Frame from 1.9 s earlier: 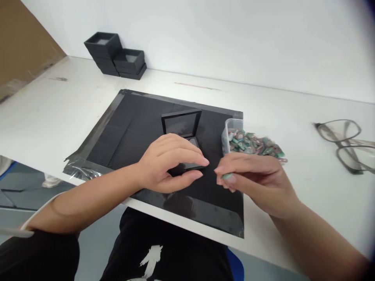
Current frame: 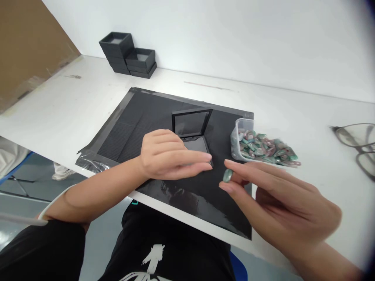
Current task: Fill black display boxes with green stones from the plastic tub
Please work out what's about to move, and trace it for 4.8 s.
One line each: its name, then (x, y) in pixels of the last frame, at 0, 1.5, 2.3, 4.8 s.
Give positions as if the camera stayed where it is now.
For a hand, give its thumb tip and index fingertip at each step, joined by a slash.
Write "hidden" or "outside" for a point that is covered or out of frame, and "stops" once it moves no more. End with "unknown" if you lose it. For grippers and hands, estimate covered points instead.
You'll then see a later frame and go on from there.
green oval stone: (227, 176) (185, 148) (184, 148) hidden
left hand: (208, 167)/(207, 159) (183, 113)/(184, 127) (180, 110)/(181, 113) (192, 171)/(208, 163)
right hand: (224, 181)/(228, 162) (189, 150)/(184, 143) (188, 151)/(188, 138) unknown

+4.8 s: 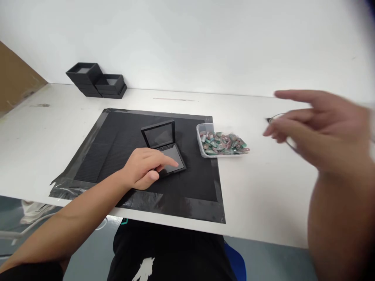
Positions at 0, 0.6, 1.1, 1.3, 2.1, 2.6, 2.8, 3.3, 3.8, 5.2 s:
green oval stone: hidden hidden hidden hidden hidden hidden hidden (248, 149) (250, 152) (210, 162)
left hand: (156, 176)/(176, 166) (163, 166)/(180, 171) (163, 168)/(181, 174) (164, 169)/(181, 174) (164, 171)/(179, 175) (162, 170)/(180, 176) (163, 171)/(180, 177) (163, 170)/(179, 176) (161, 171)/(181, 176) (160, 172)/(180, 166)

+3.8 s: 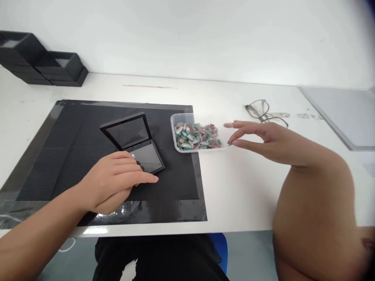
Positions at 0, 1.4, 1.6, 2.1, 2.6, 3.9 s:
green oval stone: (230, 143) (185, 166) (146, 184) (148, 208) (147, 187) (151, 174)
left hand: (132, 177)/(156, 180) (128, 181)/(151, 172) (139, 188)/(149, 171) (152, 209)/(151, 195) (149, 191)/(145, 183) (143, 166)/(146, 165)
right hand: (234, 143)/(230, 144) (182, 163)/(182, 173) (147, 181)/(155, 189) (143, 205)/(155, 201) (145, 180)/(148, 181) (151, 177)/(144, 166)

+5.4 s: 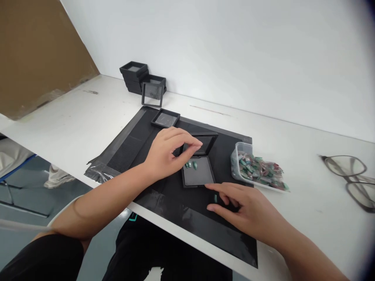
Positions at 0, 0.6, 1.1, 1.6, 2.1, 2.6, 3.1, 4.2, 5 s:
green oval stone: (215, 198) (216, 197) (218, 194) (220, 191) (223, 187) (219, 181) hidden (202, 165) (202, 167)
left hand: (197, 147)/(199, 146) (206, 163)/(199, 165) (213, 176)/(205, 176) (225, 195)/(225, 181) (222, 189)/(222, 185) (222, 189)/(214, 184) (223, 185)/(214, 186) (136, 130)/(151, 160) (202, 181)/(182, 184)
right hand: (210, 203)/(204, 188) (215, 199)/(217, 198) (219, 194)/(217, 187) (219, 183)/(217, 161) (226, 181)/(211, 166) (225, 184)/(219, 177) (222, 187)/(220, 181) (206, 169)/(201, 159) (239, 173)/(231, 158)

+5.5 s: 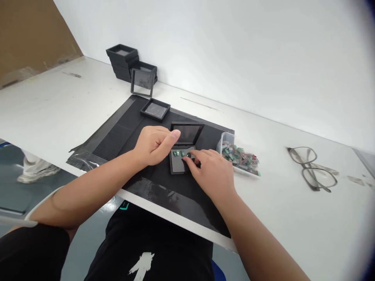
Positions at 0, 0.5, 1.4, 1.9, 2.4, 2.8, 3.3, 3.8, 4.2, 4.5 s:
clear plastic tub of stones: (238, 156) (238, 156) (238, 156) (238, 156) (238, 156) (238, 156) (241, 152) (214, 178) stops
left hand: (178, 135)/(163, 155) (179, 139)/(174, 157) (185, 137)/(176, 153) (186, 144)/(178, 155) (185, 142)/(177, 155) (185, 142)/(178, 155) (187, 150)/(185, 160) (211, 197)/(220, 174) (211, 201)/(193, 181) (212, 194)/(191, 182)
right hand: (188, 156)/(190, 156) (189, 157)/(186, 153) (193, 153)/(189, 152) (191, 152)/(190, 153) (188, 154)/(188, 154) (189, 157)/(186, 150) (226, 158)/(227, 159) (226, 180)/(225, 184) (217, 172)/(214, 171) (211, 174)/(202, 165)

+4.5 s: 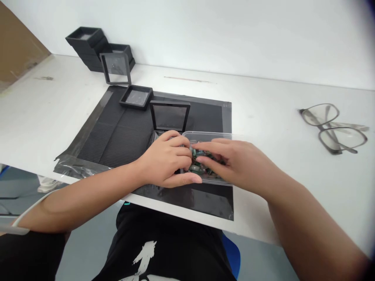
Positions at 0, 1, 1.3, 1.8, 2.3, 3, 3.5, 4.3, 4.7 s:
grey-green oval stone: hidden hidden hidden hidden (216, 147) (206, 157) (208, 155) (214, 169) (206, 184)
left hand: (202, 181)/(183, 169) (188, 165)/(190, 170) (190, 169)/(193, 173) (191, 174)/(191, 178) (193, 175)/(190, 178) (206, 173)/(216, 141) (203, 164)/(206, 152) (204, 178)/(209, 152) (201, 182)/(205, 180)
right hand: (203, 157)/(194, 150) (207, 155)/(203, 157) (205, 159)/(204, 161) (208, 162)/(208, 167) (217, 155)/(218, 156) (208, 166)/(208, 171) (211, 161)/(212, 166) (218, 175)/(220, 187) (208, 184)/(211, 192)

